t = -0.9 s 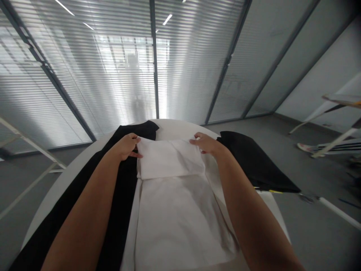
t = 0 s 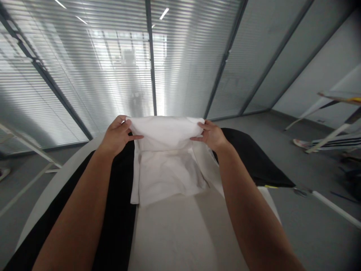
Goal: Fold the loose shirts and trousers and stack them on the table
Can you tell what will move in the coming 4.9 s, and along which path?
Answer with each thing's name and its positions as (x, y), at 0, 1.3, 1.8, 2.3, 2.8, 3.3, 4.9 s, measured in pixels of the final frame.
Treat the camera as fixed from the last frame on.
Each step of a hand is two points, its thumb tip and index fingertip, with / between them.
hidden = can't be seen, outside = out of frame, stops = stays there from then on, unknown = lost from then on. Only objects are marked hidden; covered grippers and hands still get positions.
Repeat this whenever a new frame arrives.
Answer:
white shirt: (168, 154) (171, 180) (170, 173) (172, 175) (173, 176) (173, 176) (178, 181)
left hand: (132, 122)/(129, 124) (147, 156)/(143, 155) (139, 155)/(138, 153) (166, 151)/(161, 149) (156, 176)/(156, 161) (155, 176)/(150, 160) (151, 181)/(151, 165)
right hand: (198, 125)/(200, 123) (187, 149)/(192, 152) (194, 148)/(194, 148) (185, 140)/(186, 137) (188, 165)/(189, 155) (195, 167)/(199, 158) (201, 168)/(198, 167)

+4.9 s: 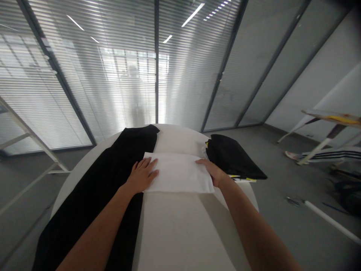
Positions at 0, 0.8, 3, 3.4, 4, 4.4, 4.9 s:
white shirt: (178, 173) (178, 173) (232, 152) (231, 153) (234, 156) stops
left hand: (157, 171)/(156, 160) (157, 170)/(156, 160) (135, 163)/(135, 158) stops
right hand: (196, 162)/(194, 163) (194, 159)/(201, 152) (236, 164)/(249, 165) (237, 170)/(241, 174) (170, 168)/(172, 158) (168, 171)/(170, 161) (168, 171)/(170, 161)

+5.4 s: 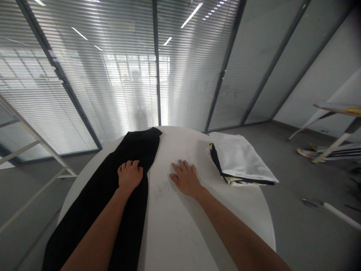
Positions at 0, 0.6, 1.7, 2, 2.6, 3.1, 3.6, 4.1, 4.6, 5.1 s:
black T-shirt with pink lettering: (109, 187) (109, 187) (125, 195) (126, 194) (117, 191) (116, 192) (115, 193) (115, 196) (130, 206) (142, 207)
left hand: (139, 167)/(138, 161) (130, 165)/(127, 162) (126, 167)/(130, 164) (128, 167)/(132, 163) (146, 172)/(151, 168) (146, 169)/(151, 167) (166, 154)/(168, 153) (153, 183)/(149, 179) (191, 199)/(189, 200) (232, 236)/(234, 222)
right hand: (171, 175)/(173, 164) (172, 175)/(173, 165) (172, 175)/(173, 164) (172, 175)/(173, 164) (171, 175)/(173, 164) (171, 175)/(173, 164) (173, 173)/(174, 165) (172, 175)/(174, 166) (187, 166)/(183, 163) (200, 162)/(196, 162)

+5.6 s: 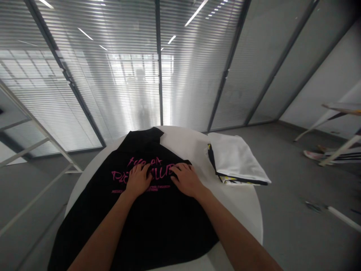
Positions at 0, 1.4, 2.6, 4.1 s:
black T-shirt with pink lettering: (150, 202) (158, 197) (158, 191) (159, 192)
left hand: (150, 173)/(150, 164) (145, 159)/(144, 156) unknown
right hand: (174, 175)/(171, 168) (163, 164)/(162, 156) (199, 139)/(197, 135) (166, 154)/(169, 148)

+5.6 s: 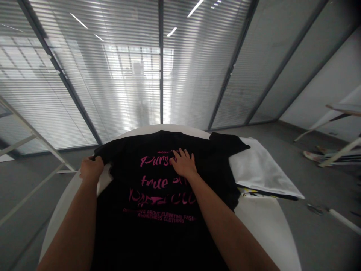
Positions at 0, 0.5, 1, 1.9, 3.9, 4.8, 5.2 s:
black T-shirt with pink lettering: (161, 204) (161, 204) (161, 205) (163, 206) (171, 205) stops
left hand: (100, 158)/(94, 158) (94, 152)/(87, 145) (119, 142)/(109, 132) (157, 162)/(155, 151) unknown
right hand: (171, 158)/(174, 151) (171, 158)/(174, 151) (171, 158)/(174, 151) (171, 158)/(174, 150) (233, 141)/(232, 141) (226, 148)/(224, 141) (221, 141)/(215, 130)

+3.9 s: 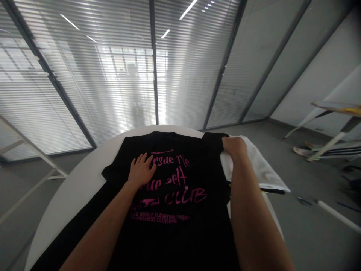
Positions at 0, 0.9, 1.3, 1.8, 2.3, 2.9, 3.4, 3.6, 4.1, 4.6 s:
right hand: (224, 139)/(224, 140) (218, 147)/(216, 140) (213, 140)/(207, 129) (179, 155)/(179, 148) (187, 154)/(192, 148) (176, 159)/(179, 149) (186, 162)/(181, 156) (185, 162)/(180, 158) (197, 151)/(200, 154) (201, 153)/(199, 154)

